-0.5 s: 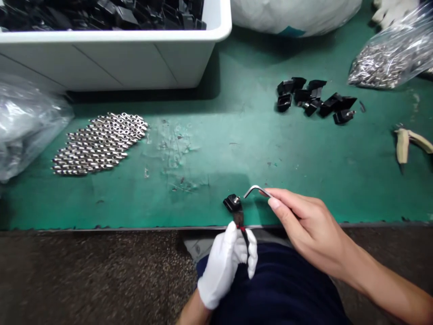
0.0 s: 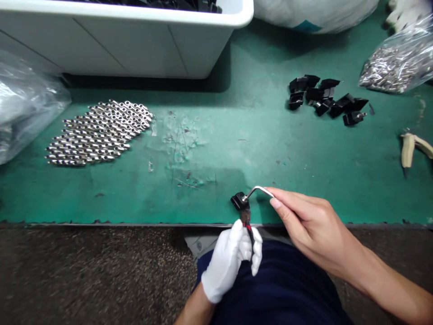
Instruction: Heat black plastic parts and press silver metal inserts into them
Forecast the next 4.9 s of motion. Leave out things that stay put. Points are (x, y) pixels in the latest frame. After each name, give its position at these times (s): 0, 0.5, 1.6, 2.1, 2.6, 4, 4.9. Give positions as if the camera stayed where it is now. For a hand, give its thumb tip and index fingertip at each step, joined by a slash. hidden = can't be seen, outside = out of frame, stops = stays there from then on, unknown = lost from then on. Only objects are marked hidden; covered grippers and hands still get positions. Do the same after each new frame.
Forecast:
metal hex key: (267, 192) (262, 201) (257, 207) (254, 214) (261, 208) (261, 192) (256, 183)
right hand: (276, 206)/(260, 190) (268, 210)/(266, 225) (264, 221)/(257, 203) (254, 231)/(255, 206) (262, 225)/(256, 200) (276, 195)/(254, 189) (268, 185)/(254, 189)

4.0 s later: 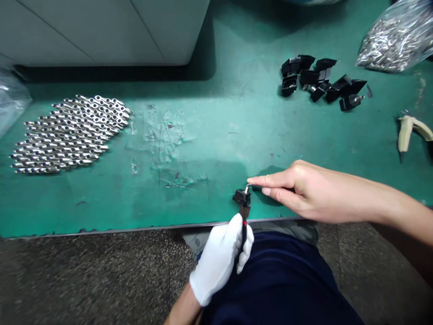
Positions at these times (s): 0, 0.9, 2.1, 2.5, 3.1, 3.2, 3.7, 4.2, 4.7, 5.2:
metal hex key: (256, 187) (253, 180) (250, 209) (244, 216) (260, 208) (268, 206) (274, 213) (274, 207) (284, 220) (298, 233)
red and black cutting pliers: (244, 223) (243, 221) (238, 226) (235, 222) (241, 227) (244, 234) (253, 246) (244, 228) (241, 241) (223, 236)
black plastic part: (241, 198) (241, 193) (226, 206) (223, 206) (238, 199) (245, 202) (254, 215) (244, 204) (251, 220) (253, 232)
silver metal insert: (246, 191) (244, 189) (232, 203) (229, 204) (246, 199) (252, 199) (260, 210) (253, 200) (260, 215) (258, 223)
left hand: (237, 217)/(250, 245) (238, 215)/(251, 242) (234, 223)/(247, 243) (237, 233)/(239, 229) (245, 232)/(254, 237) (255, 246)/(260, 240) (262, 270)/(270, 253) (256, 235)/(256, 235) (253, 244)/(250, 230) (220, 230)/(217, 235)
right hand: (270, 192)/(248, 186) (262, 181)/(248, 185) (259, 225)/(246, 198) (248, 233)/(246, 204) (265, 225)/(257, 198) (272, 225)/(262, 197) (282, 224)/(264, 203) (283, 220)/(266, 198) (297, 230)/(271, 211) (313, 244)/(285, 221)

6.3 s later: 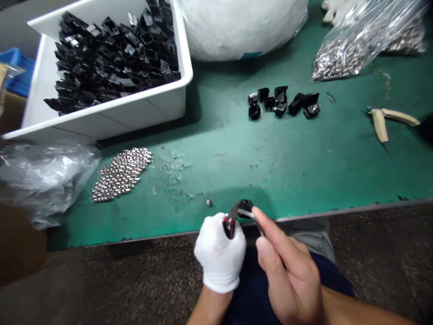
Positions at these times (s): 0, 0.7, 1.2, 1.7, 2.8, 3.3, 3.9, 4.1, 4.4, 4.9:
metal hex key: (256, 221) (258, 191) (253, 195) (252, 200) (238, 205) (206, 191) (198, 189) (197, 187) (176, 187) (140, 182)
red and black cutting pliers: (229, 223) (204, 230) (181, 228) (75, 120) (197, 209) (184, 205) (184, 207) (179, 208) (153, 219) (144, 223)
black plastic part: (245, 208) (214, 212) (184, 207) hidden hidden hidden hidden hidden hidden hidden
silver metal insert: (208, 203) (208, 203) (208, 203) (208, 203) (208, 203) (208, 203) (208, 203) (193, 187) (171, 189) (136, 181)
left hand: (234, 221)/(233, 222) (208, 226)/(208, 235) (190, 218)/(191, 229) (88, 136)/(74, 127) (199, 218)/(189, 205) (188, 213)/(177, 202) (186, 215)/(178, 204) (180, 217)/(172, 206) (156, 225)/(148, 216) (145, 230)/(139, 222)
right hand: (257, 246)/(255, 210) (260, 205)/(255, 192) (255, 209)/(250, 195) (254, 210)/(246, 199) (245, 214)/(236, 199) (213, 199)/(203, 188) (202, 197)/(196, 187) (197, 194)/(199, 188) (174, 190)/(181, 181) (143, 184)/(146, 182)

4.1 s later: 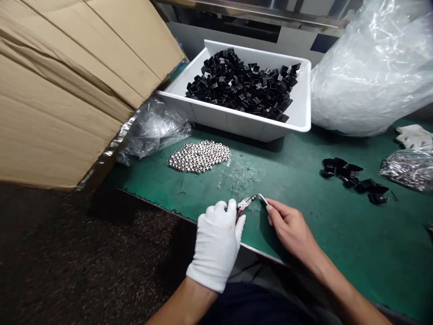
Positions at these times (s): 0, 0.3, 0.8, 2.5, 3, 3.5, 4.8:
metal hex key: (265, 200) (244, 189) (220, 169) (407, 201) (411, 201) (387, 210) (331, 221)
red and black cutting pliers: (240, 209) (214, 205) (205, 203) hidden hidden hidden (320, 235)
silver metal insert: (254, 197) (233, 188) (214, 166) hidden hidden hidden hidden
black plastic part with insert: (378, 199) (378, 199) (378, 199) (378, 199) (378, 199) (354, 198) (313, 221)
left hand: (241, 217)/(232, 203) (217, 212)/(208, 200) (207, 210)/(198, 200) unknown
right hand: (268, 206)/(260, 201) (248, 192)/(245, 186) (224, 172)/(222, 171) (414, 206)/(403, 201) (418, 209)/(405, 201) (399, 214)/(377, 212) (339, 228)/(327, 228)

